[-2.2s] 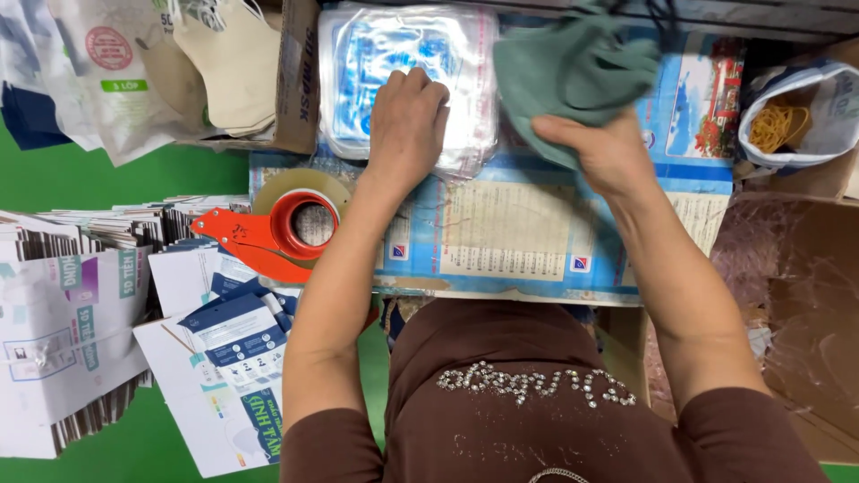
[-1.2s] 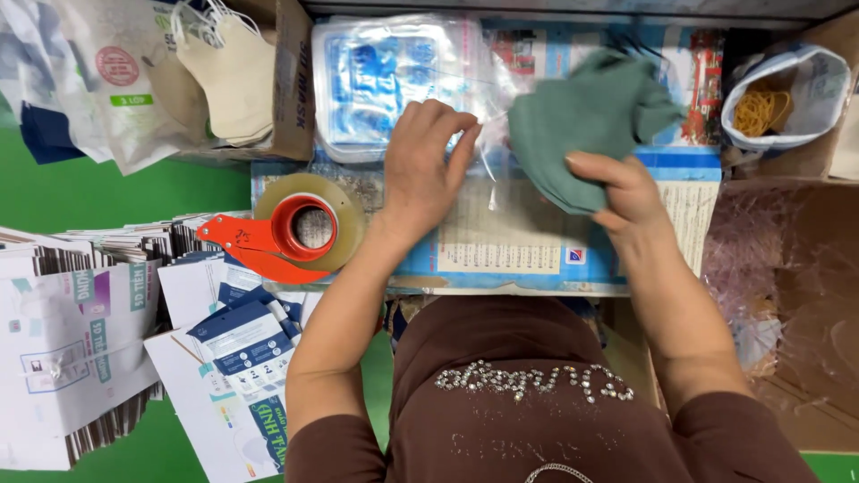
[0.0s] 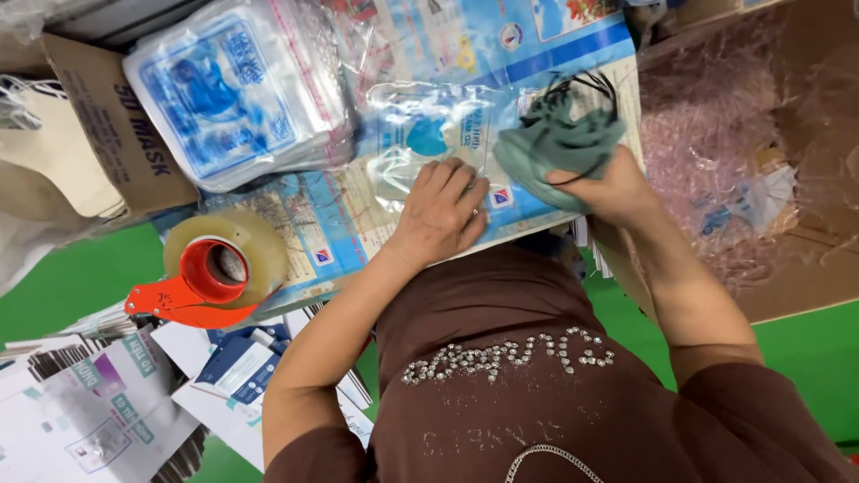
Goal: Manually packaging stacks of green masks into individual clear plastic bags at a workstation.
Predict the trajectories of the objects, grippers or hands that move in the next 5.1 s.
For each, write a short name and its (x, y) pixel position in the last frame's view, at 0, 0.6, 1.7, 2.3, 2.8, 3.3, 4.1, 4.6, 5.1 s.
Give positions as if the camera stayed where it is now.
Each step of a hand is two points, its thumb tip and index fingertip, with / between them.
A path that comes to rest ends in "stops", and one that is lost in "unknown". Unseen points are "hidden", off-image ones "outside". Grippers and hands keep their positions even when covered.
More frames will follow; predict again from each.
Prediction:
stack of green masks: (557, 150) (546, 169) (486, 241) (474, 251) (445, 265) (479, 272) (495, 240) (538, 264) (505, 289)
clear plastic bag: (440, 137) (430, 167) (485, 230) (474, 241) (443, 248) (470, 252) (487, 222) (531, 243) (505, 282)
left hand: (481, 208)/(484, 180) (477, 177)/(477, 166) (489, 224)/(482, 205) (471, 234)/(476, 182) (453, 242)/(448, 155) (462, 246)/(454, 156) (464, 229)/(458, 143) (496, 234)/(511, 183) (433, 256)/(447, 262)
right hand: (561, 176)/(564, 144) (531, 197)/(530, 154) (507, 217)/(504, 207) (520, 160)/(536, 139) (476, 194)/(471, 177) (574, 94)/(584, 66) (639, 183)/(648, 171) (601, 226)/(589, 182) (575, 244)/(561, 238)

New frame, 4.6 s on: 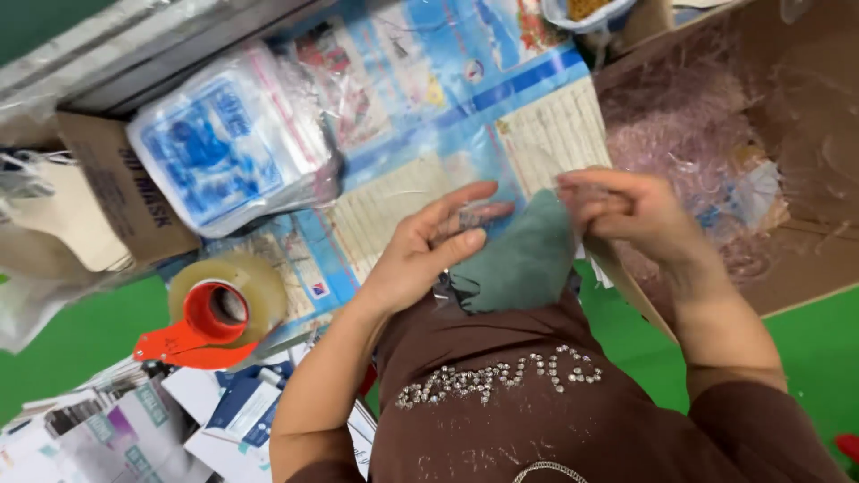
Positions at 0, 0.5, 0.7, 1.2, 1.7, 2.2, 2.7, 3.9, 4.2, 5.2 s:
stack of green masks: (521, 262) (494, 289) (489, 278) outside hidden hidden hidden hidden hidden hidden
clear plastic bag: (513, 241) (494, 283) (487, 274) outside hidden hidden hidden hidden hidden hidden
stack of green masks: hidden hidden hidden hidden hidden (438, 176) (440, 173) (458, 212) (450, 205) (482, 221)
left hand: (478, 235)/(491, 185) (425, 263)/(439, 267) (431, 265)/(430, 260) (122, 185)/(75, 169) (341, 203)/(324, 170) (447, 213)/(403, 142) (425, 200)/(399, 145) (442, 210)/(437, 176) (438, 217)/(440, 188) (461, 231)/(468, 193)
right hand: (589, 222)/(574, 180) (564, 242)/(549, 236) (548, 241)/(533, 220) outside outside (458, 209)/(447, 134) (452, 178)/(448, 128) (460, 197)/(453, 150) (475, 218)/(453, 157) (473, 186)/(456, 143)

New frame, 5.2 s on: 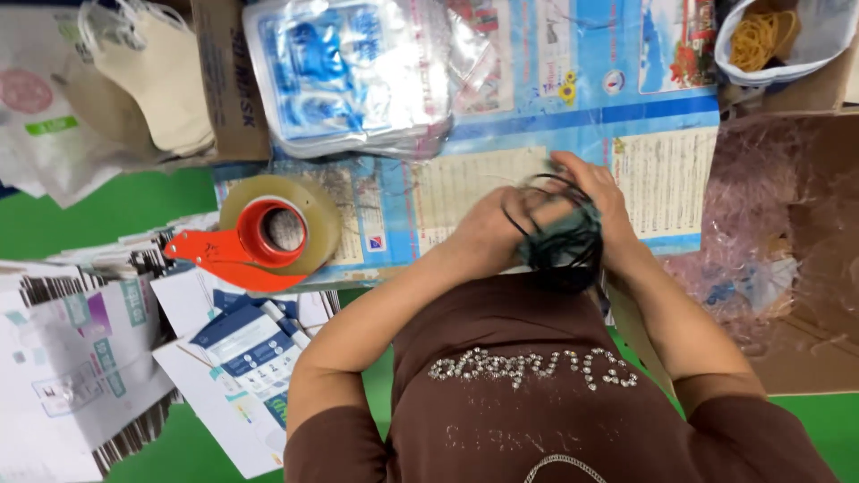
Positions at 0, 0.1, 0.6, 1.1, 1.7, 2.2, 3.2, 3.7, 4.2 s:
stack of green masks: (564, 239) (557, 247) (465, 21) (489, 87) (542, 220) (535, 216) (558, 238) (568, 244) (584, 257)
clear plastic bag: (346, 70) (346, 70) (324, 64) (351, 106) (453, 221) (535, 211) (561, 215) (581, 219) (601, 231)
left hand: (543, 242)/(572, 209) (538, 245)/(571, 233) (384, 52)/(366, 34) (406, 111)/(403, 96) (547, 239)/(538, 204) (519, 195)/(530, 177) (517, 207)/(518, 136) (531, 220)/(541, 187) (544, 232)/(554, 200)
right hand: (556, 202)/(558, 155) (546, 219)/(550, 162) (448, 62)/(455, 19) (475, 125)/(464, 92) (549, 240)/(535, 219) (544, 193)/(551, 171) (683, 119)/(704, 97) (698, 260)/(708, 248) (751, 232)/(750, 233)

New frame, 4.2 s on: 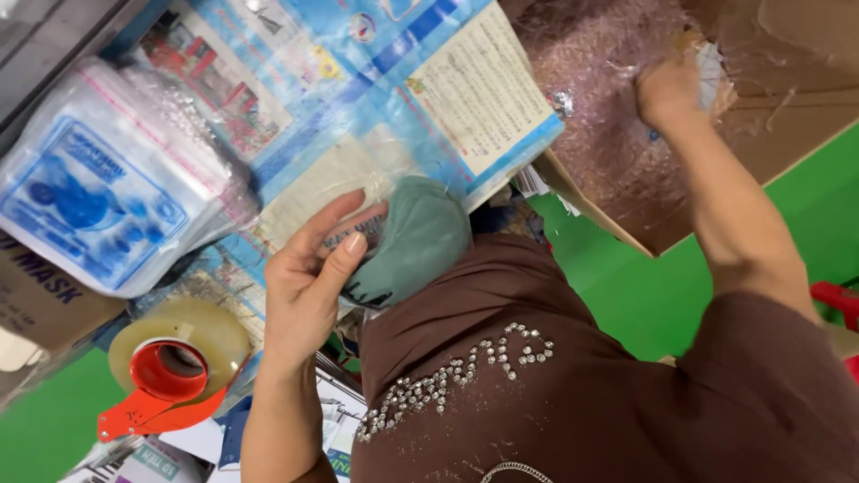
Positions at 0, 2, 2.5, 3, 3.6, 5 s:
stack of green masks: (409, 241) outside hidden hidden hidden hidden
clear plastic bag: (389, 221) outside hidden hidden hidden hidden
stack of green masks: hidden hidden (301, 172) (404, 213) (378, 235) (224, 132)
clear plastic bag: (121, 181) (121, 181) (121, 181) (121, 181) (121, 181) (106, 245)
left hand: (357, 242)/(357, 197) (269, 277)/(259, 250) (304, 191)/(268, 145) (175, 344)/(238, 188) (368, 236)/(341, 197) (128, 261)/(110, 251)

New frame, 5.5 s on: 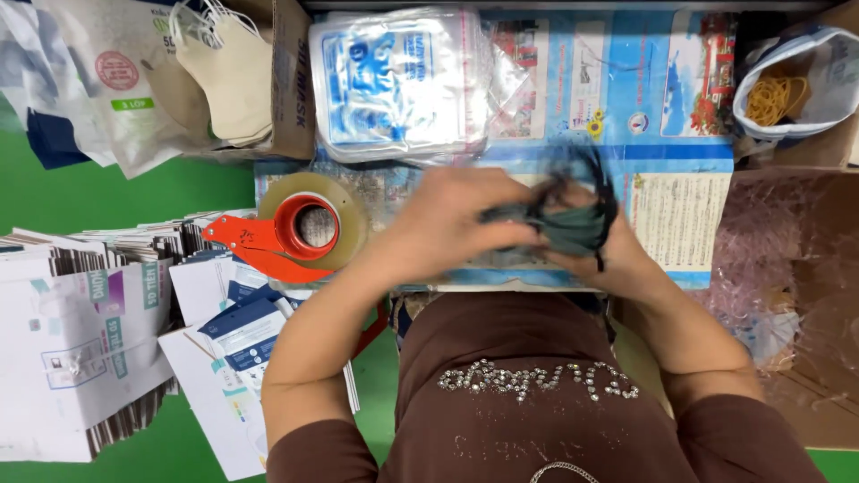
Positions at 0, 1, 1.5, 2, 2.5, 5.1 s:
stack of green masks: (564, 217) (564, 238) (573, 274) (569, 262) (590, 300) outside
clear plastic bag: (463, 221) (579, 222) (594, 249) (589, 238) (607, 289) outside
left hand: (533, 235)/(527, 178) (550, 223)/(549, 177) (553, 241)/(563, 159) (552, 229)/(569, 190) (541, 245)/(566, 228) (568, 230)/(576, 223)
right hand: (530, 242)/(531, 204) (597, 198)/(612, 178) (613, 162)/(624, 149) (716, 305)/(728, 308) (623, 262)/(617, 243) unknown

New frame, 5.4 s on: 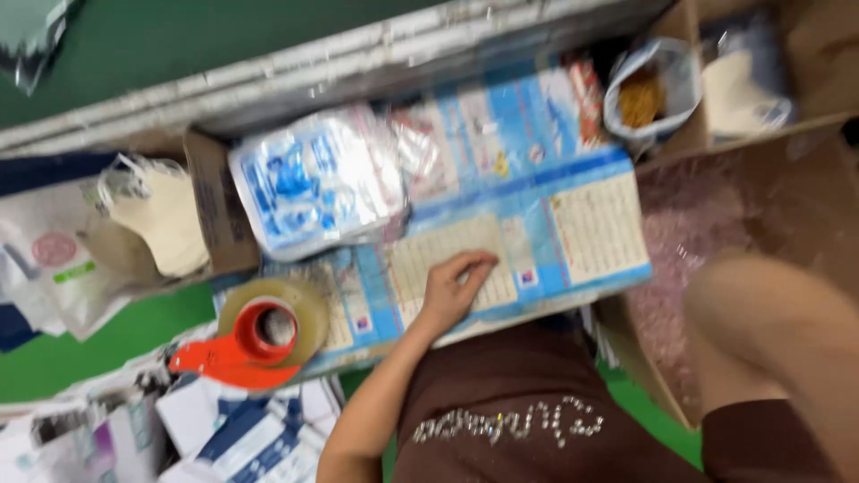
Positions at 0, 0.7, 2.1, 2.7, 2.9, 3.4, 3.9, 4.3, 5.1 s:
stack of green masks: hidden hidden (470, 266) (468, 251) (499, 295) (482, 292) (492, 309) (456, 283) (419, 205)
clear plastic bag: (318, 181) (318, 181) (318, 181) (318, 181) (318, 181) (318, 181) (318, 181) (318, 181) (313, 244)
left hand: (487, 268)/(492, 260) (484, 287)/(491, 280) (464, 288)/(453, 237) (461, 308)/(428, 235) (424, 301)/(457, 266) (470, 292)/(475, 247) (475, 300)/(486, 278) (419, 270)/(426, 253) (353, 246)/(347, 235)

